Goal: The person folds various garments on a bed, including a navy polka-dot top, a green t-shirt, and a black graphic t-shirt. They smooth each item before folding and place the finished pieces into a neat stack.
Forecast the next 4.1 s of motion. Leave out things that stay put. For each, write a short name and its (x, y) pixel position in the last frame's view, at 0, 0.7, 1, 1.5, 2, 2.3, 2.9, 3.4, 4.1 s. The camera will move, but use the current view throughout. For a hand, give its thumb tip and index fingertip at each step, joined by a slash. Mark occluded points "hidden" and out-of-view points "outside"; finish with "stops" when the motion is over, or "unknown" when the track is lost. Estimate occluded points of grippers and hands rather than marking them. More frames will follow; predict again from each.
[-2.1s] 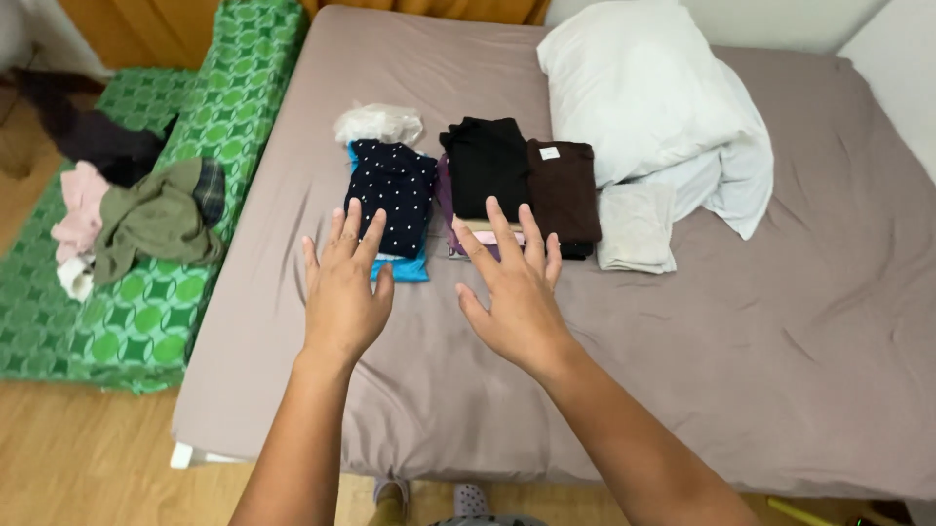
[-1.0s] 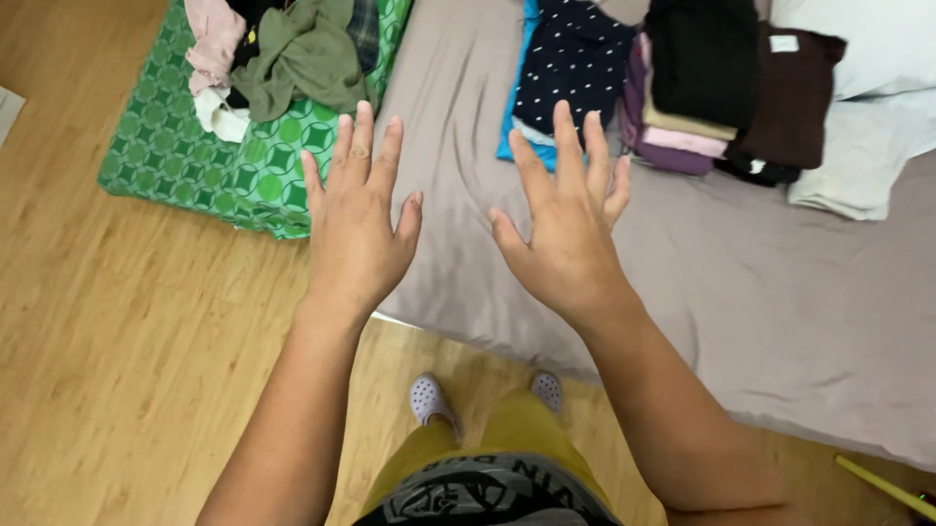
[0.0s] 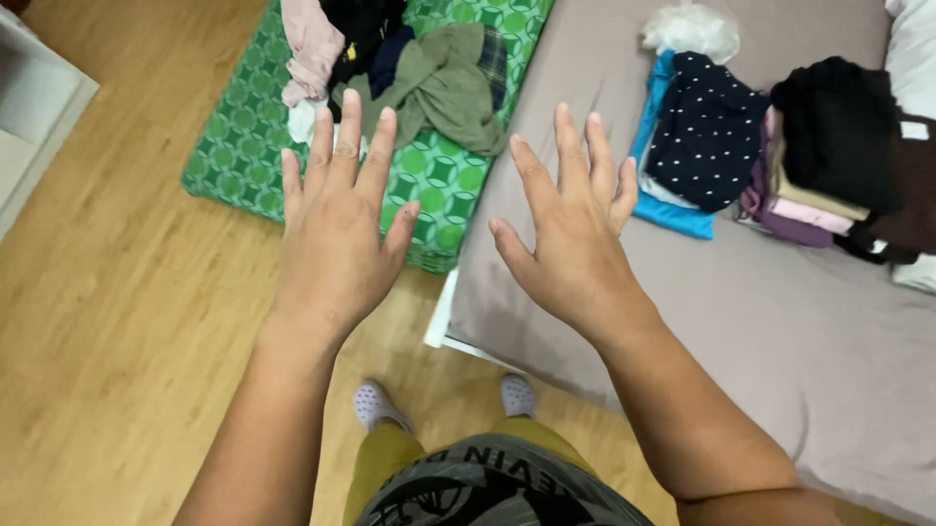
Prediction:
left hand: (413, 209)/(388, 115) (133, 132)/(94, 49) (14, 65)/outside outside outside outside outside outside outside
right hand: (496, 231)/(513, 145) (222, 164)/(268, 92) (146, 111)/(186, 34) (3, 60)/outside outside outside outside outside outside

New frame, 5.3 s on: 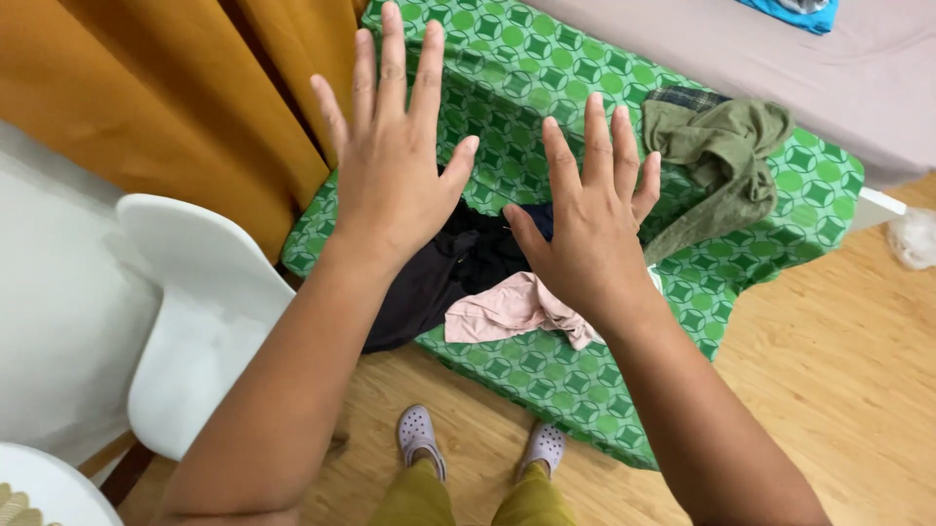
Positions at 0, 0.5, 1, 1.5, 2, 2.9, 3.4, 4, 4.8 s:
pile of mixed clothes: (490, 270) (490, 270) (490, 270) (490, 270) (490, 270) (535, 201) (525, 218) (528, 213) (509, 228)
olive green shirt with plaid trim: (720, 153) (720, 153) (720, 153) (720, 153) (720, 153) (720, 153) (720, 153) (711, 138) (531, 236)
left hand: (470, 143)/(429, 26) (549, 160)/(521, 62) (543, 183)/(517, 105) (499, 226)/(472, 153) (500, 223)/(486, 147) (512, 237)/(506, 158) (489, 247)/(509, 204) (503, 247)/(509, 194) (484, 232)/(438, 189)
right hand: (510, 217)/(550, 123) (577, 212)/(608, 125) (583, 233)/(615, 162) (548, 252)/(575, 197) (551, 244)/(591, 183) (561, 257)/(601, 213) (499, 250)/(518, 236) (757, 133)/(815, 167) (627, 248)/(687, 244)

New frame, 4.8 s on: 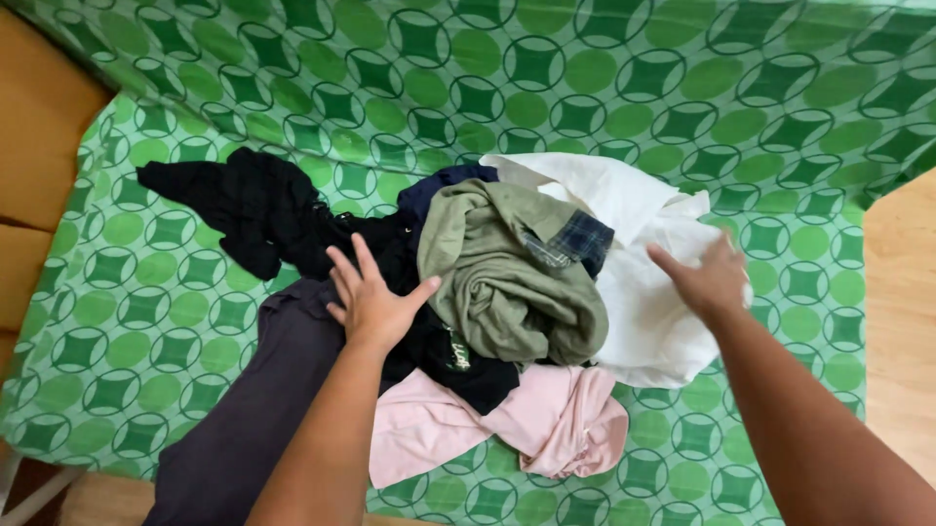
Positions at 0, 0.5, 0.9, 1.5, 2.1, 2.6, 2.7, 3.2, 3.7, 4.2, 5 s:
pile of mixed clothes: (468, 321) (462, 330) (438, 342) (441, 346) (427, 307) (396, 323) (399, 326) (402, 319) (320, 430) (519, 512) outside
olive green shirt with plaid trim: (509, 270) (456, 281) (379, 302) (391, 304) (358, 296) (313, 323) (309, 327) (299, 336) hidden hidden hidden
left hand: (437, 280)/(350, 230) (421, 305)/(347, 288) (363, 308)/(356, 279) (396, 332)/(329, 291) (344, 342)/(266, 317) (379, 341)/(294, 306) (377, 338)/(301, 330) (343, 372)/(351, 365) outside unknown
right hand: (649, 255)/(732, 231) (503, 286)/(500, 282) (437, 340)/(446, 275) (491, 412)/(533, 317) (459, 299)/(461, 250) (386, 319)/(394, 243) (398, 322)/(412, 226) (418, 366)/(453, 287) outside/(346, 335) unknown

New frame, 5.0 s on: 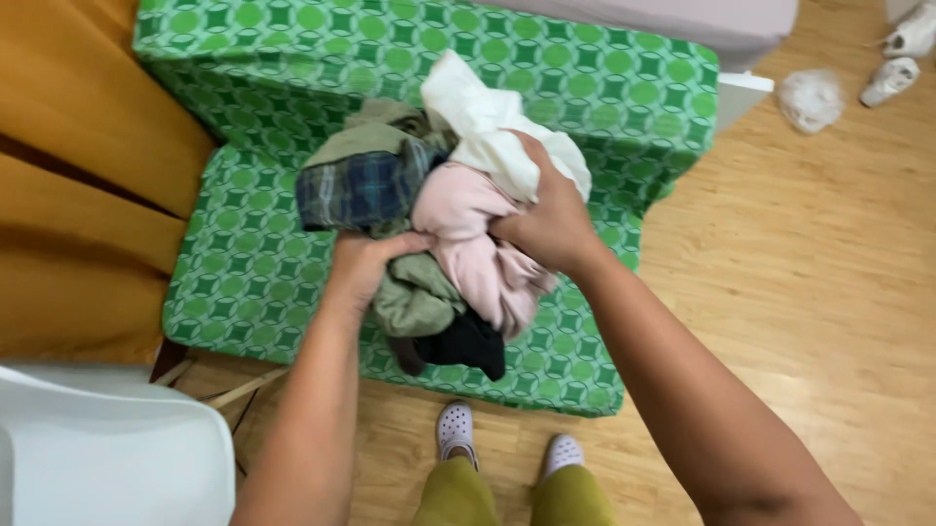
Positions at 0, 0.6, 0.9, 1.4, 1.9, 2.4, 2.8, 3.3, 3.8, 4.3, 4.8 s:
pile of mixed clothes: (442, 212) (542, 165) (702, 136) (863, 119) outside outside outside outside outside outside outside
olive green shirt with plaid trim: (380, 197) (469, 128) (634, 96) (790, 73) outside outside outside outside outside outside outside
left hand: (426, 246)/(419, 212) (520, 191)/(501, 127) (672, 164)/(656, 114) (832, 145)/(800, 108) outside outside outside outside outside outside outside
right hand: (497, 228)/(506, 131) (597, 181)/(634, 60) (763, 153)/(824, 24) (935, 135)/outside outside outside outside outside outside outside outside

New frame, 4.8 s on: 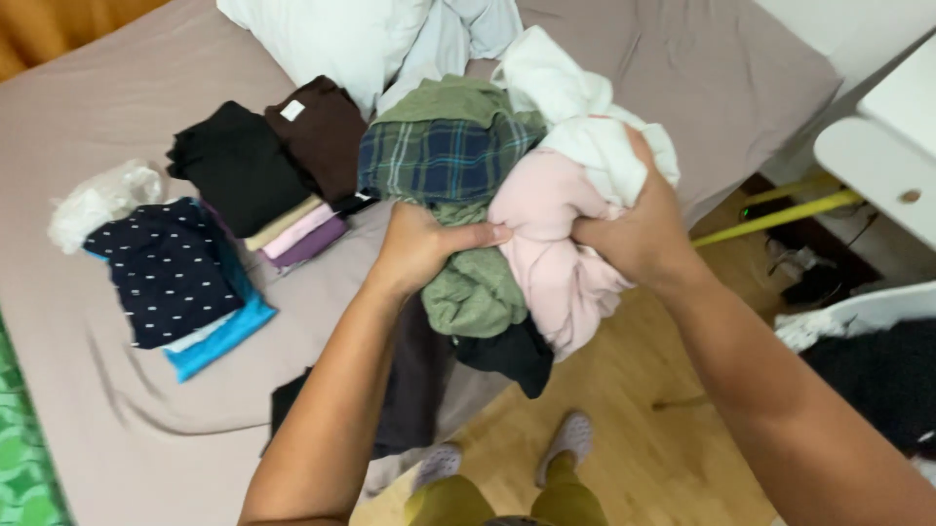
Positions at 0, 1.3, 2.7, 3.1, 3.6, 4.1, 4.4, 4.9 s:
pile of mixed clothes: (512, 205) (569, 106) (648, 42) (642, 67) (642, 78) (658, 70) (652, 66) (652, 66)
olive green shirt with plaid trim: (450, 172) (552, 59) (649, 1) (638, 32) (634, 43) (653, 36) (646, 28) (646, 28)
left hand: (498, 237)/(485, 187) (645, 37)/(613, 20) outside (710, 18)/(679, 4) (682, 43)/(651, 25) (694, 57)/outside (670, 67)/(651, 1) (633, 98)/(610, 25)
right hand: (568, 226)/(592, 126) (682, 24)/outside outside outside (727, 5)/outside (711, 10)/outside (695, 22)/outside (661, 64)/(664, 13)

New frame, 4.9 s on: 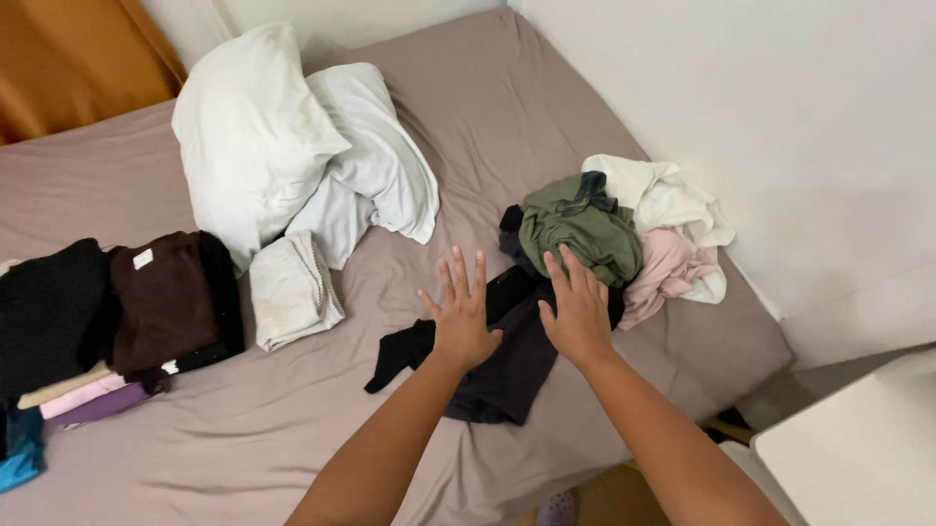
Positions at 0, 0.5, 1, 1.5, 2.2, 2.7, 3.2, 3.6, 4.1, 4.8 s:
olive green shirt with plaid trim: (581, 231) (581, 231) (581, 231) (587, 229) (498, 275) (301, 303) (253, 339) (237, 266) (244, 345) (180, 377)
left hand: (500, 336)/(478, 253) (504, 331)/(478, 256) (571, 295)/(551, 223) (574, 298)/(542, 233) (496, 287)/(469, 252) (251, 314)/(263, 285) (151, 345)/(152, 313) (129, 317)/(101, 281) (58, 337)/(72, 340) (151, 363)/(98, 309)
right hand: (542, 306)/(549, 254) (557, 312)/(558, 262) (596, 261)/(612, 221) (595, 259)/(605, 245) (491, 255)/(472, 250) (367, 340)/(368, 306) (334, 323)/(334, 326) (346, 243)/(340, 235) (339, 241)/(331, 249) (187, 309)/(208, 310)

